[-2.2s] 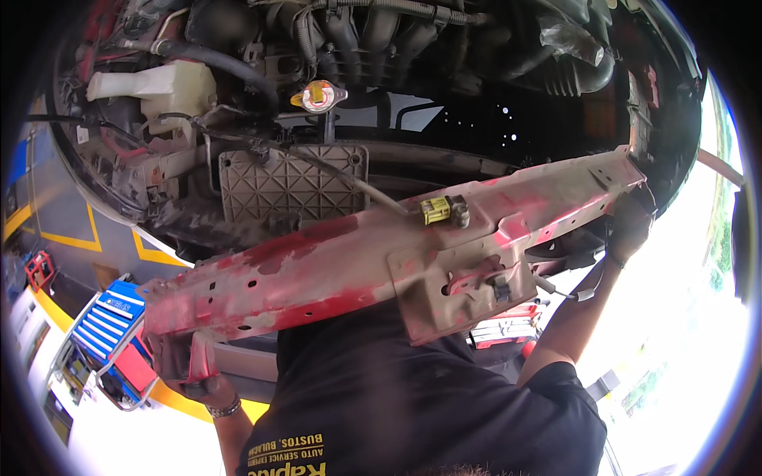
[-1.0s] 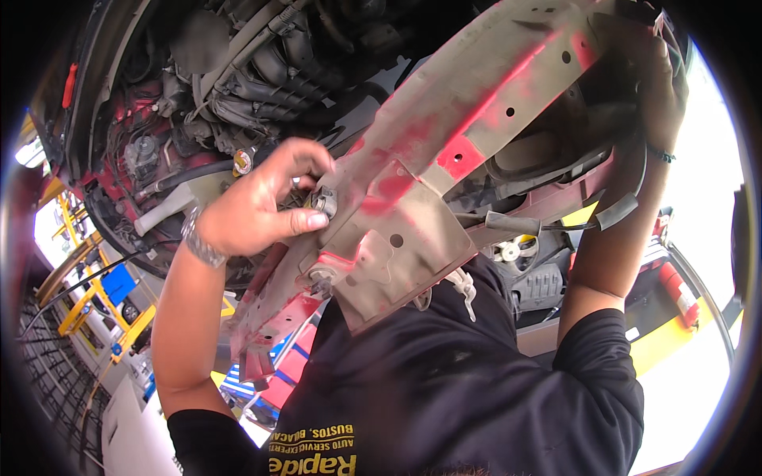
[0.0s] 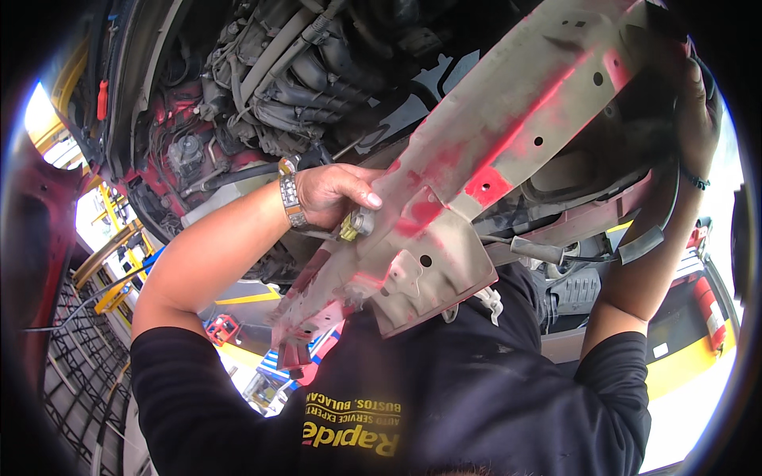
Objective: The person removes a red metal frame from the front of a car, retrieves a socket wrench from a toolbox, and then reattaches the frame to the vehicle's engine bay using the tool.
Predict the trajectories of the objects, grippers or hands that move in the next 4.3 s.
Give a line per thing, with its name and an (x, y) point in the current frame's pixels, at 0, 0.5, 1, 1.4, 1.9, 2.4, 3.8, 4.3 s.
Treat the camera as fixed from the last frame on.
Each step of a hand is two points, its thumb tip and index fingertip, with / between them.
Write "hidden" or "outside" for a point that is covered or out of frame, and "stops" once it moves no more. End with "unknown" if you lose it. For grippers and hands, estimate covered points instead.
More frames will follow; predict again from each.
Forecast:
red metal radiator support frame: (408, 212) (401, 221) (405, 212) (427, 181) (403, 219) stops
left hand: (370, 199)/(413, 191) (361, 200)/(409, 206) (361, 207)/(379, 210) (390, 193)/(422, 162) (279, 249)/(241, 211) (264, 320)/(255, 318) (568, 284)/(572, 266) outside

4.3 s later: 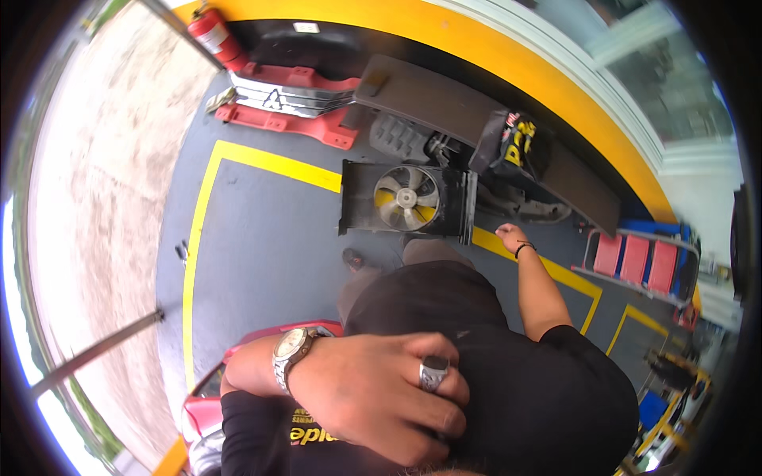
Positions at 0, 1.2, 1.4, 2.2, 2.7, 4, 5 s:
blue toolbox drawer with socket set: (652, 293) (652, 293) (652, 293) (652, 293) (652, 293) (659, 308) (661, 306)
left hand: (428, 470)/(441, 455) (581, 277)/(581, 270) (591, 285)/(589, 280) (698, 365)/(705, 371) (661, 319)/(660, 316) (661, 318)/(660, 316) (647, 334)/(644, 333)
right hand: (497, 231)/(499, 230) (471, 336)/(467, 332) (494, 339)/(491, 335) (572, 351)/(570, 346) (625, 338)/(623, 335) (664, 325)/(666, 322) (663, 325)/(664, 323)

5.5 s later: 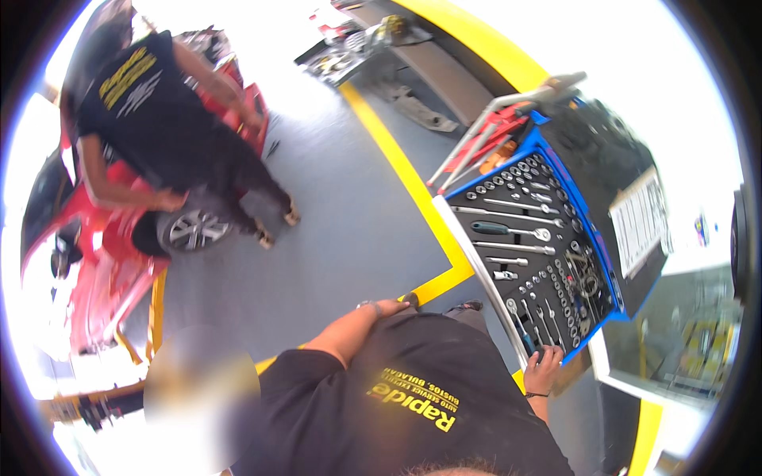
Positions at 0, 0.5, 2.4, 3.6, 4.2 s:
chrome socket: hidden hidden hidden (569, 284) (546, 307)
left hand: (411, 304)/(402, 305) (399, 282)/(397, 276) (494, 243)/(501, 218) (498, 254)/(504, 227) (496, 250)/(497, 229)
right hand: (537, 354)/(543, 347) (502, 348)/(519, 330) (549, 331)/(558, 325) (564, 286)/(570, 279) (537, 309)/(545, 306)

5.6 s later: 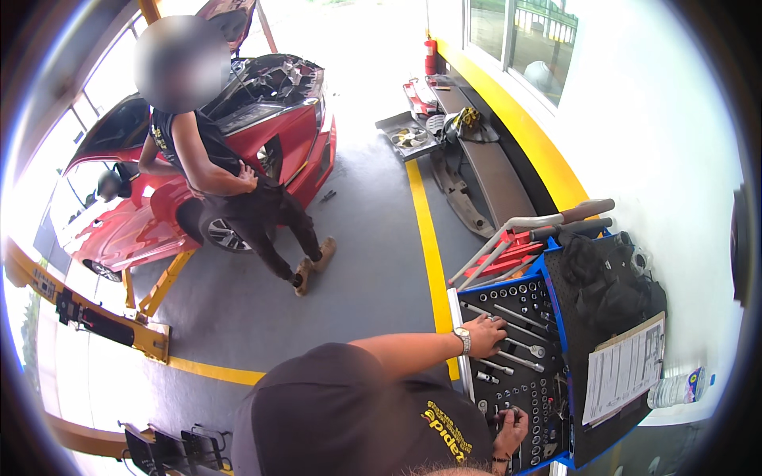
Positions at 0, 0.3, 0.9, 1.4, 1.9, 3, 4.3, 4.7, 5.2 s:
chrome socket: (508, 413) (509, 413) (509, 409) (511, 415) (510, 409) (504, 405) (534, 425) (522, 428) (531, 431)
left hand: (495, 351)/(502, 336) (496, 350)/(502, 335) (496, 350)/(499, 337) (493, 351)/(499, 335) (494, 350)/(500, 335) (487, 340)/(492, 325) (478, 302)/(488, 289) (476, 298)/(487, 288) (469, 296)/(482, 289)
right hand: (510, 411)/(512, 408) (508, 412)/(510, 412) (508, 408)/(509, 409) (506, 413)/(509, 413) (506, 411)/(510, 406) (501, 405)/(504, 401) (527, 421)/(535, 417) (519, 420)/(521, 420) (528, 425)/(531, 425)

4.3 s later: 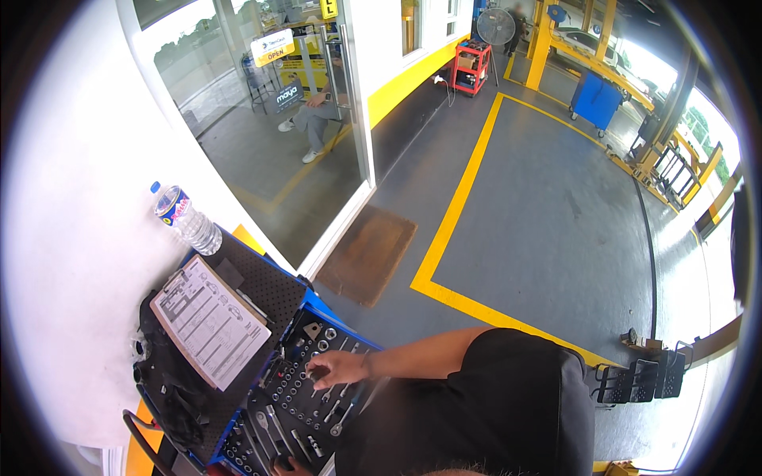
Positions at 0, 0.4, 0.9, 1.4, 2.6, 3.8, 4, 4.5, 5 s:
chrome socket: (316, 372) (326, 383) (320, 380) (315, 386) (305, 371) (283, 379) (291, 377) (306, 369) (285, 297)
left hand: (288, 458)/(272, 459) (288, 460)/(272, 460) (292, 464)/(277, 463) (293, 465)/(279, 462) (305, 458)/(290, 459) (300, 441)/(288, 443) (301, 447)/(288, 449) (303, 457)/(289, 457) (302, 459)/(288, 459)
right hand: (317, 388)/(310, 375) (323, 398)/(322, 389) (317, 395)/(316, 383) (314, 401)/(313, 389) (313, 389)/(294, 373) (288, 392)/(288, 377) (292, 391)/(291, 378) (310, 380)/(298, 369) (285, 301)/(280, 292)

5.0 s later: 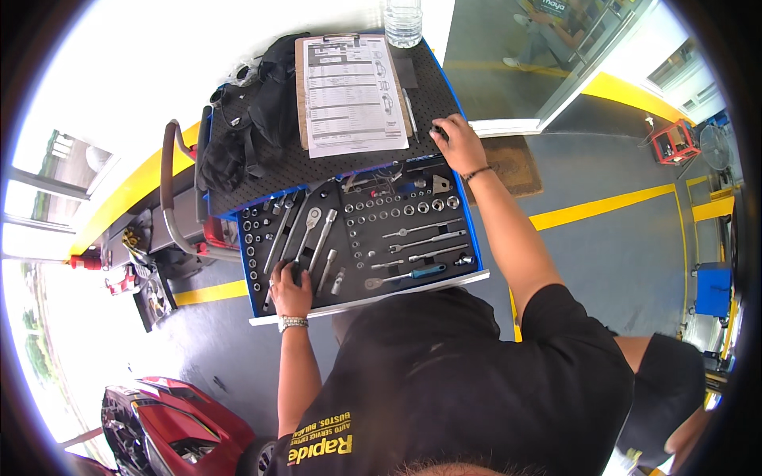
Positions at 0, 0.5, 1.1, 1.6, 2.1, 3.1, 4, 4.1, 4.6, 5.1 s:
left hand: (304, 274)/(291, 264) (306, 275)/(294, 265) (305, 274)/(293, 264) (306, 273)/(293, 264) (307, 272)/(293, 263) (314, 264)/(302, 257) (308, 268)/(296, 262) (308, 268)/(296, 262) (336, 255)/(329, 243) (346, 237)/(347, 222)
right hand: (435, 134)/(438, 124) (433, 114)/(460, 98) (433, 121)/(459, 97) (433, 126)/(461, 99) (437, 122)/(464, 99) (448, 108)/(461, 87) (443, 113)/(467, 97) (441, 117)/(468, 97) (449, 106)/(469, 97) (446, 110)/(466, 100)

